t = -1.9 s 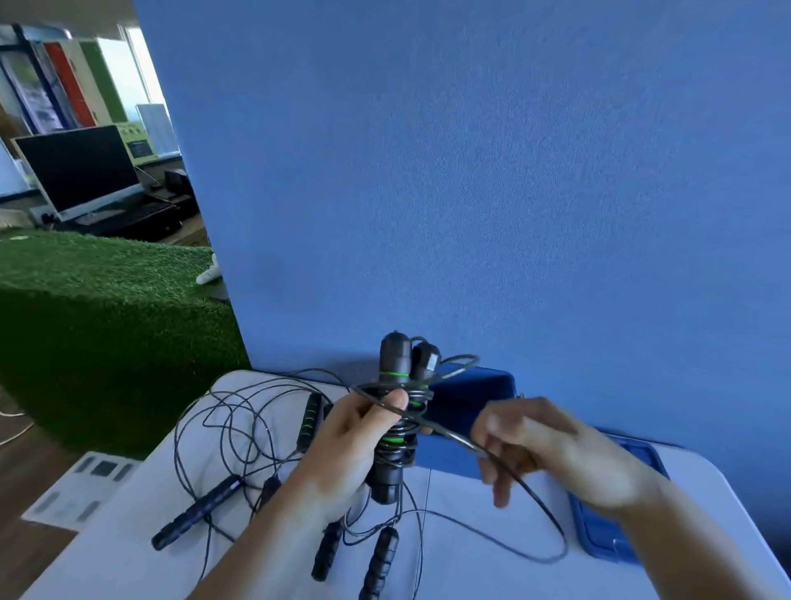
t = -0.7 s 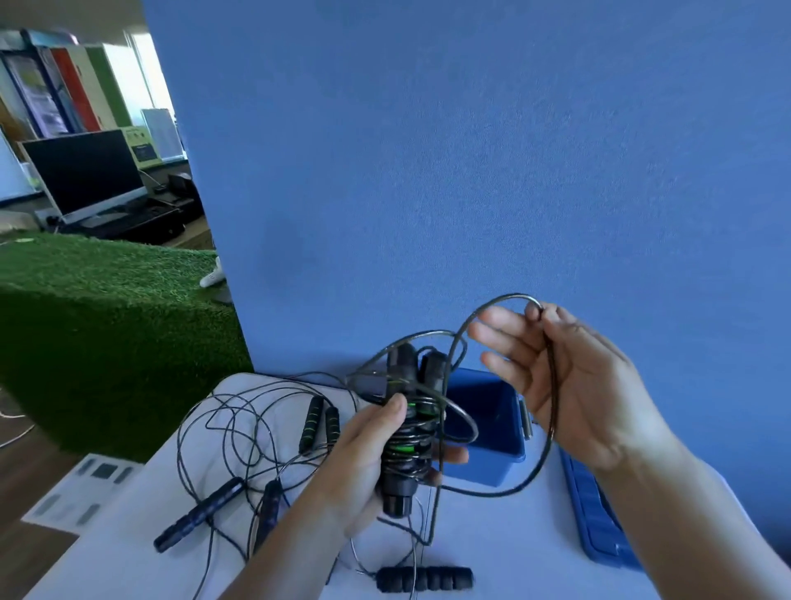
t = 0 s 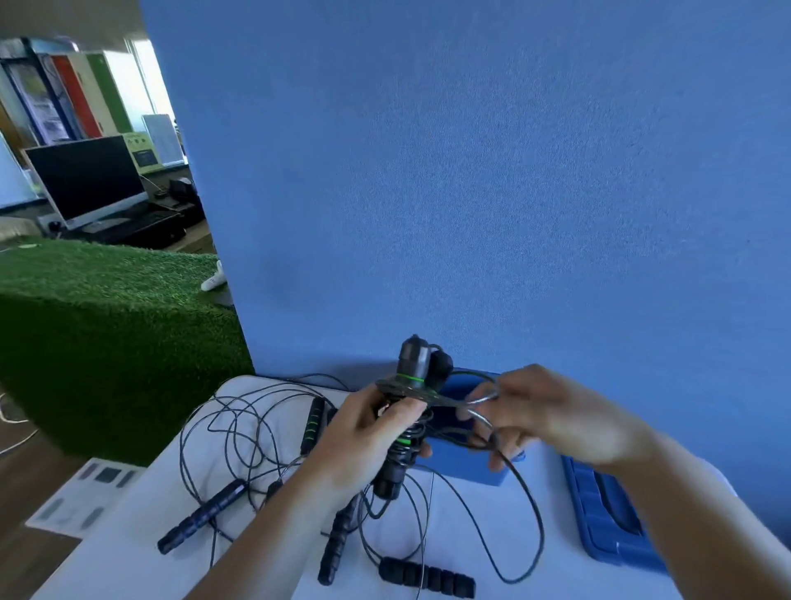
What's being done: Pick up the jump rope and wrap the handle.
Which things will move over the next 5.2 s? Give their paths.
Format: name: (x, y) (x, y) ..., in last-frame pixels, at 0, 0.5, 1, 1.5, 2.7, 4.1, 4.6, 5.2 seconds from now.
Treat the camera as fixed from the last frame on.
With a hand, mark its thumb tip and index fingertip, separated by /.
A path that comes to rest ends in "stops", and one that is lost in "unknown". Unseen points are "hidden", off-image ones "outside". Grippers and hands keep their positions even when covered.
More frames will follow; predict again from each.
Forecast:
black jump rope with green-ringed handles: (408, 414) (387, 415) (383, 419) (387, 403) (381, 389) (409, 383) (385, 398) (403, 383)
jump rope with black foam handles: (426, 576) (422, 573) (424, 565) (410, 572) (366, 550) (353, 530) (354, 511) (350, 511)
left hand: (423, 396)/(432, 405) (393, 392)/(412, 407) (394, 396)/(400, 416) (396, 388)/(403, 390) (392, 364)/(398, 379) (427, 366)/(431, 370) (395, 372)/(404, 393) (422, 362)/(429, 372)
right hand: (480, 418)/(479, 436) (488, 341)/(481, 359) (575, 316)/(573, 319) (482, 390)/(484, 374) (501, 387)/(476, 365) (425, 409)/(441, 421) (509, 301)/(499, 314) (422, 404)/(438, 414)

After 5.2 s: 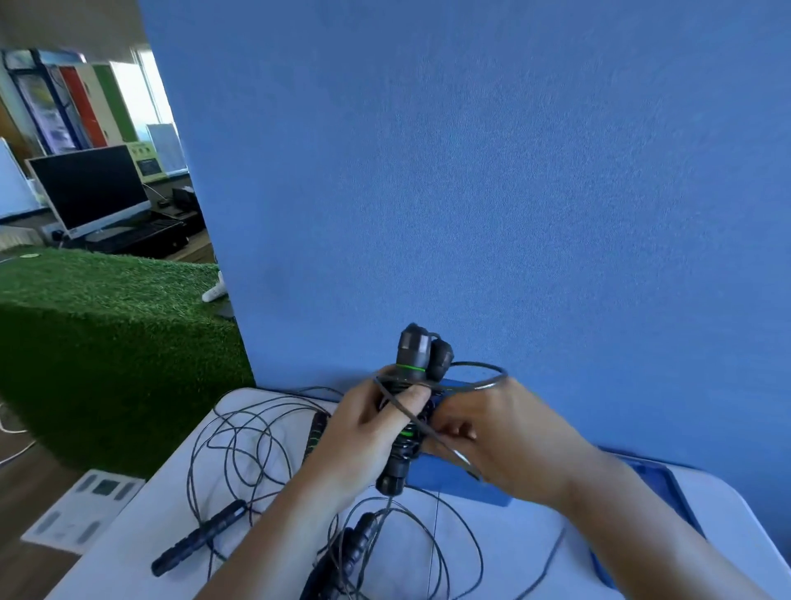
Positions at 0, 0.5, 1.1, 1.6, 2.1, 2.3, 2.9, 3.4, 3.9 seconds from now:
black jump rope with green-ringed handles: (410, 408) (390, 415) (412, 407) (383, 413) (398, 401) (407, 402) (382, 405) (415, 414) (368, 400)
jump rope with black foam handles: (353, 548) (349, 536) (367, 509) (373, 514) (372, 524) (376, 529) (387, 546) (369, 541) (414, 511)
left hand: (430, 387)/(437, 396) (395, 391)/(413, 408) (425, 390)/(434, 387) (389, 385)/(402, 400) (411, 386)/(417, 389) (423, 384)/(432, 387) (392, 380)/(397, 398) (433, 397)/(437, 391) (377, 371)/(387, 381)
right hand: (430, 432)/(447, 441) (500, 340)/(492, 352) (433, 433)/(462, 444) (546, 324)/(535, 338) (469, 417)/(479, 435) (431, 419)/(444, 439) (517, 355)/(512, 376) (434, 436)/(460, 452) (460, 365)/(455, 390)

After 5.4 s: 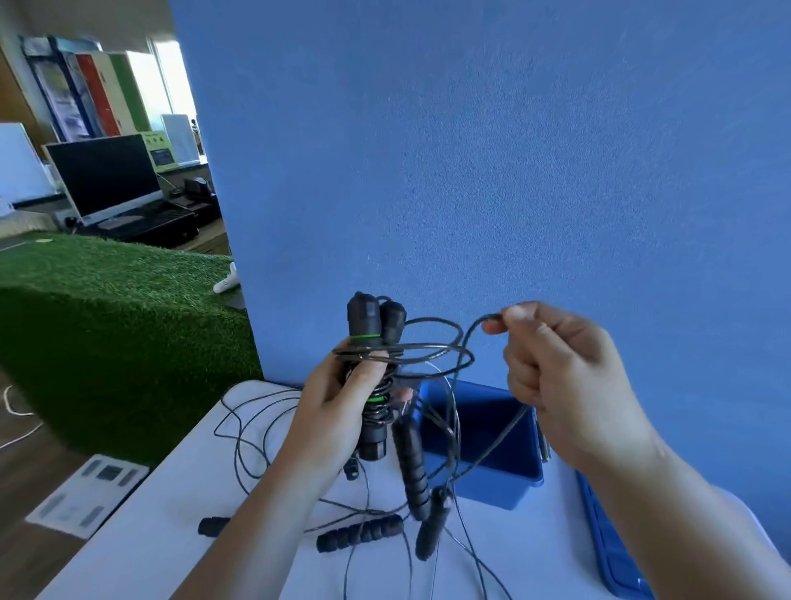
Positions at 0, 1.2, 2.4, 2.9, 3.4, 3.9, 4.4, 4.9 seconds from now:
black jump rope with green-ringed handles: (374, 374) (409, 416) (414, 417) (400, 417) (394, 426) (385, 418) (414, 407) (420, 427)
jump rope with black foam handles: (420, 489) (439, 516) (435, 557) (434, 465) (445, 422) (465, 405) (487, 419) (474, 430)
jump rope with blue-black handles: (218, 527) (237, 534) (233, 531) (337, 545) (376, 568) (355, 572) (358, 571) (351, 582)
left hand: (379, 355)/(391, 353) (423, 392)/(432, 407) (429, 391)/(438, 384) (412, 396)/(423, 394) (412, 408)/(418, 410) (394, 399)/(402, 395) (430, 413)/(430, 399) (442, 441)/(437, 410)
right hand: (511, 312)/(492, 334) (572, 307)/(556, 326) (431, 485)/(423, 481) (486, 336)/(471, 365) (574, 291)/(528, 302) (577, 284)/(531, 300) (511, 276)/(476, 309) (557, 234)/(507, 253)

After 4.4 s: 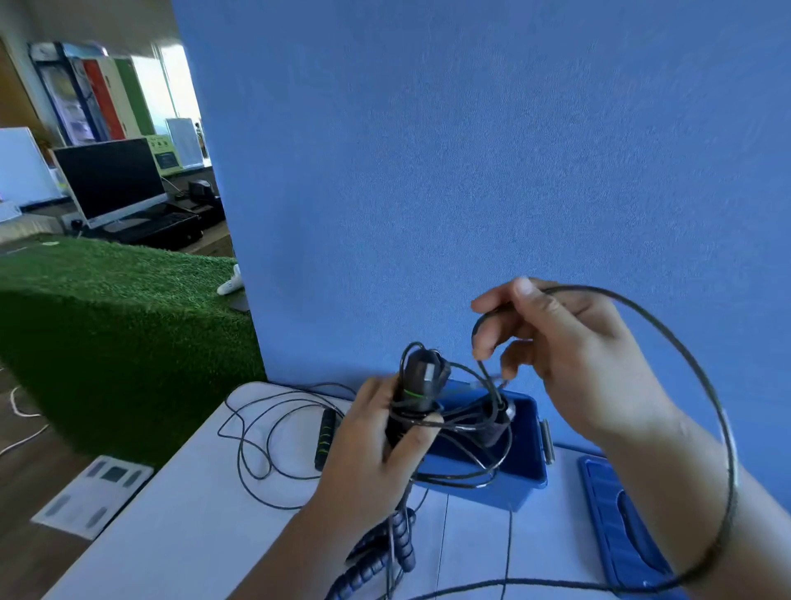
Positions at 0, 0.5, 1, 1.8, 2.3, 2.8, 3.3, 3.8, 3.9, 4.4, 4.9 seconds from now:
black jump rope with green-ringed handles: (417, 408) (423, 428) (425, 446) (335, 387) (329, 375) (310, 397) (371, 416) (441, 477) (461, 492) outside (670, 593)
jump rope with black foam handles: (489, 421) (477, 431) (489, 414) (482, 505) (456, 504) (432, 550) (469, 567) stops
left hand: (433, 414)/(432, 400) (445, 442)/(439, 411) (442, 469)/(433, 406) (342, 367)/(352, 363) (336, 344)/(343, 341) (315, 371)/(331, 370) (387, 431)/(392, 402) (465, 507)/(471, 457) (487, 532)/(488, 480) outside/(620, 498) outside
right hand: (513, 277)/(478, 311) (559, 235)/(509, 254) (617, 206)/(569, 224) (557, 373)/(530, 382) (481, 480)/(460, 472) (434, 552)/(415, 544) (507, 342)/(481, 361) (454, 575)/(465, 527) (511, 526)/(507, 528) outside outside

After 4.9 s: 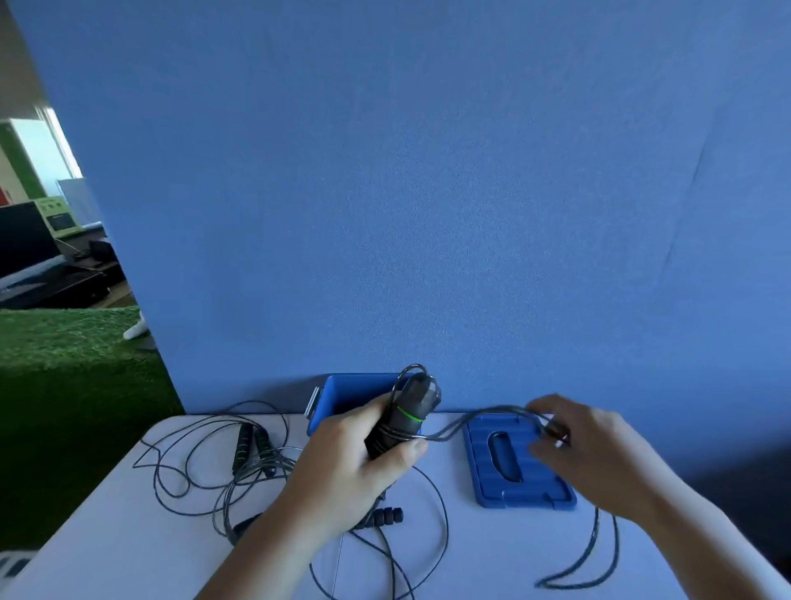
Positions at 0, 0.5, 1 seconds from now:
black jump rope with green-ringed handles: (400, 427) (396, 412) (378, 399)
left hand: (420, 442)/(413, 434) (435, 449)/(421, 390) (397, 429)/(384, 363)
right hand: (532, 444)/(526, 412) (431, 451)/(427, 485) (426, 457)/(420, 489)

